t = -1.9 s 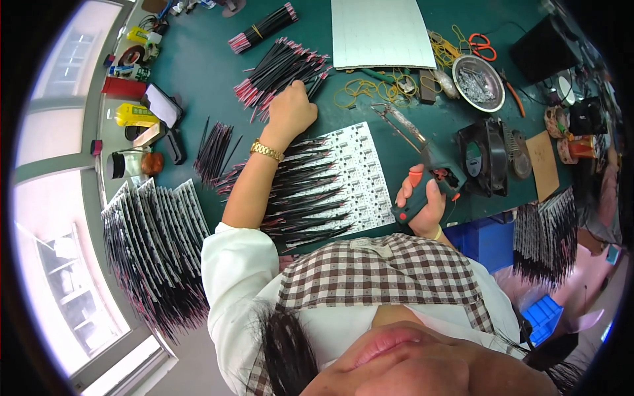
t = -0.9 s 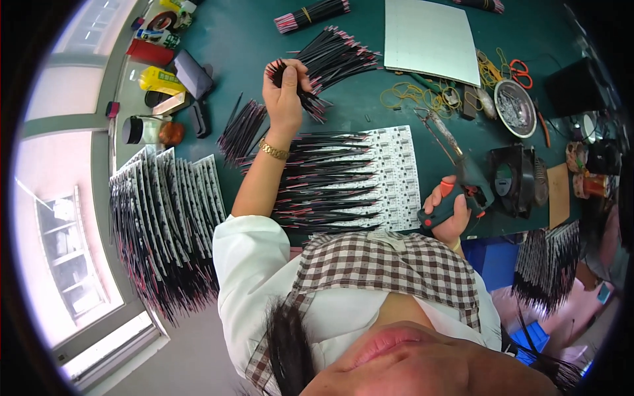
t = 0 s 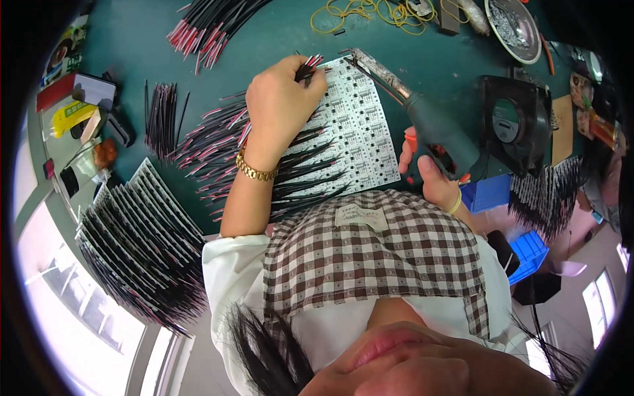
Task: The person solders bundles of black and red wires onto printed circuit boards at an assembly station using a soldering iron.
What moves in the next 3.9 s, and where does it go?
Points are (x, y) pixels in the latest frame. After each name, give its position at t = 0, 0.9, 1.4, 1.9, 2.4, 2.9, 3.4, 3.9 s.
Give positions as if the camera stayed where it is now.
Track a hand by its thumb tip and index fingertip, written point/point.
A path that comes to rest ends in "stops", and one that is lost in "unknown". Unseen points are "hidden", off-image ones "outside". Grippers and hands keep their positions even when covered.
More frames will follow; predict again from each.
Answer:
dark green soldering gun: (428, 124) (415, 126) (414, 124) (415, 126) (413, 131) (417, 138) (440, 150) (433, 163)
handful of black and red wires: (289, 82) (294, 83) (292, 79) (297, 81) (291, 76) (297, 83) (192, 97) (314, 103)
left hand: (320, 74)/(306, 70) (316, 75)/(306, 72) (315, 75)/(305, 71) (319, 78)/(309, 72) (314, 81)/(303, 80) (317, 84)/(308, 77) (211, 83)/(213, 64) (334, 104)/(323, 89)
right hand: (415, 159)/(408, 136) (402, 161)/(392, 141) (405, 162)/(394, 132) (406, 162)/(397, 151) (405, 167)/(396, 142) (406, 171)/(396, 155) (429, 189)/(415, 152) (418, 197)/(413, 165)

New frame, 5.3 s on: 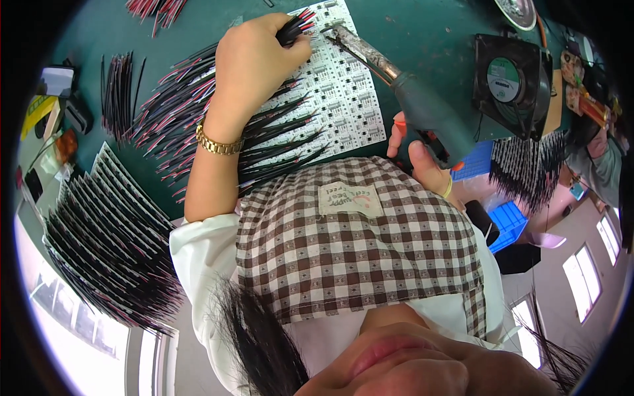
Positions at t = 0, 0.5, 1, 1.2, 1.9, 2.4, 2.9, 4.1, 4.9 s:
dark green soldering gun: (419, 103) (416, 104) (439, 104) (429, 107) (435, 113) (427, 113) (442, 113) (424, 117) (429, 118)
handful of black and red wires: (279, 39) (283, 41) (285, 40) (280, 39) (283, 42) (212, 39) (305, 47) (300, 53) (299, 54)
left hand: (304, 41)/(289, 33) (307, 41)/(296, 32) (313, 40)/(292, 30) (309, 40)/(290, 30) (307, 43)/(297, 28) (230, 37)/(229, 18) (336, 48)/(333, 32) (320, 49)/(310, 37) (320, 50)/(312, 41)
right hand: (404, 142)/(393, 129) (399, 141)/(392, 135) (419, 144)/(409, 111) (419, 146)/(406, 118) (421, 150)/(403, 122) (412, 151)/(402, 121) (429, 153)/(418, 114) (407, 160)/(404, 129) (414, 155)/(405, 141)

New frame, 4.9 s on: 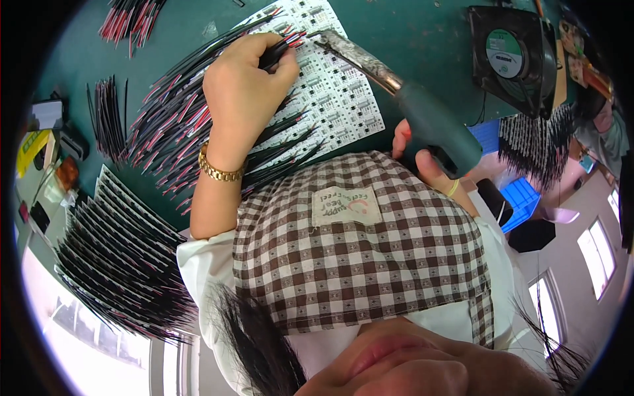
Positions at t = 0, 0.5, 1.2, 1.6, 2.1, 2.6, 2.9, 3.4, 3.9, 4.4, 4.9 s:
dark green soldering gun: (423, 110) (417, 113) (434, 118) (418, 122) (413, 119) (430, 141) (444, 152) (439, 149) (432, 159) (410, 149) (428, 160)
handful of black and red wires: (267, 59) (266, 57) (266, 56) (268, 56) (271, 57) (272, 65) (200, 89) (297, 104) (289, 94) (284, 98) (286, 89)
left hand: (290, 51)/(280, 42) (291, 55)/(272, 45) (292, 60)/(272, 47) (293, 63)/(277, 53) (294, 61)/(275, 45) (298, 70)/(279, 56) (222, 68)/(225, 43) (326, 100)/(314, 86) (318, 92)/(308, 81) (309, 98)/(300, 86) (309, 95)/(298, 84)
right hand: (410, 154)/(399, 138) (403, 157)/(394, 147) (425, 166)/(403, 121) (407, 165)/(393, 141) (401, 159)/(389, 145) (420, 177)/(403, 145) (425, 195)/(413, 152) (428, 185)/(415, 159) (414, 196)/(407, 177) (390, 190)/(392, 167) (409, 195)/(403, 168)

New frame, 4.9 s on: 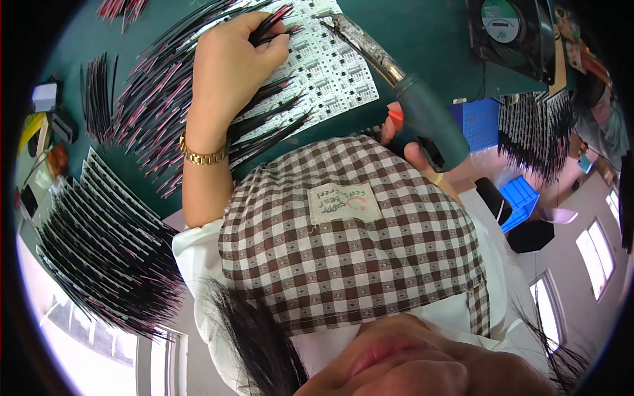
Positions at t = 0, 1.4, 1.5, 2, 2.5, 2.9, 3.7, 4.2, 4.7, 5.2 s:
dark green soldering gun: (420, 105) (412, 118) (409, 118) (446, 117) (437, 110) (416, 120) (420, 125) (404, 121) (425, 120) (413, 121)
handful of black and red wires: (258, 35) hidden hidden (268, 41) (236, 43) (259, 63) (263, 71) (266, 74) (270, 64) (278, 80)
right hand: (401, 147)/(392, 117) (397, 154)/(390, 143) (394, 153)/(388, 142) (429, 156)/(414, 115) (417, 149)/(408, 112) (405, 169)/(385, 117) (405, 166)/(391, 133) (384, 172)/(382, 139) (408, 162)/(392, 121) (400, 164)/(388, 138)

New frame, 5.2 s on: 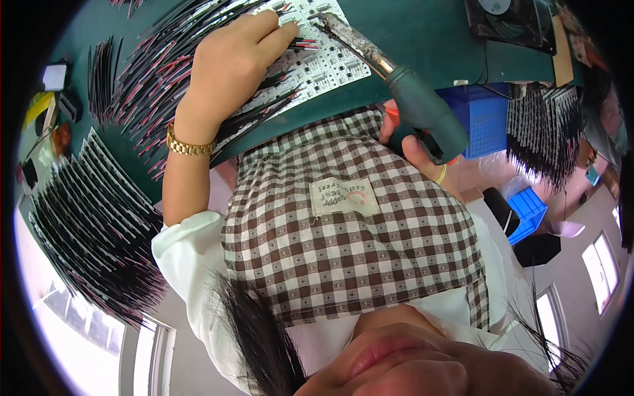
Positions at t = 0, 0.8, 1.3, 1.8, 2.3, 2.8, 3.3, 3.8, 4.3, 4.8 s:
dark green soldering gun: (413, 98) (423, 100) (409, 101) (433, 97) (419, 111) (425, 106) (418, 104) (410, 107) (420, 112) (412, 113)
handful of black and red wires: (275, 52) (277, 44) (280, 40) (262, 45) (282, 82) (291, 65) (272, 53) (277, 51) (274, 49) (268, 45)
left hand: (269, 39)/(296, 26) (269, 34)/(295, 24) (274, 31)/(300, 21) (256, 35)/(285, 16) (284, 77)/(296, 58) (277, 57)/(298, 43) (292, 53)/(284, 41) (294, 49)/(287, 40) (296, 46)/(286, 42) (286, 51)/(278, 50)
right hand: (399, 143)/(387, 116) (402, 141)/(393, 119) (390, 139)/(386, 126) (409, 142)/(404, 106) (394, 145)/(389, 126) (406, 147)/(398, 110) (406, 145)/(392, 113) (397, 146)/(391, 120) (408, 157)/(395, 111) (394, 151)/(386, 128)

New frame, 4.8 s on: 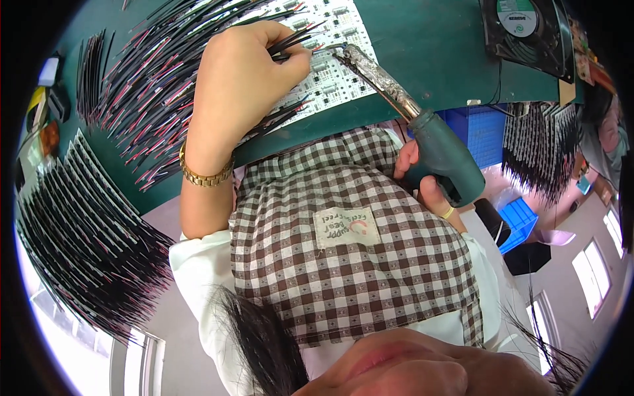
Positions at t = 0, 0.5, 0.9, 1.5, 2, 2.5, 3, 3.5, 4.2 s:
dark green soldering gun: (434, 140) (441, 145) (436, 142) (458, 145) (460, 144) (444, 148) (434, 143) (441, 147) (431, 148)
handful of black and red wires: (277, 48) (282, 46) (286, 46) (242, 32) (302, 75) (308, 77) (310, 74) (309, 72) (297, 69)
left hand: (298, 57)/(288, 55) (306, 57)/(291, 50) (310, 58)/(298, 48) (274, 30)/(273, 20) (321, 73)/(313, 65) (329, 77)/(320, 69) (326, 72)/(314, 64) (326, 72)/(318, 67) (317, 74)/(308, 71)
right hand: (412, 180)/(404, 154) (428, 198)/(409, 142) (422, 187)/(406, 152) (443, 194)/(425, 136) (446, 193)/(429, 138) (437, 196)/(417, 150) (413, 182)/(410, 163) (429, 192)/(413, 146) (418, 190)/(412, 163)

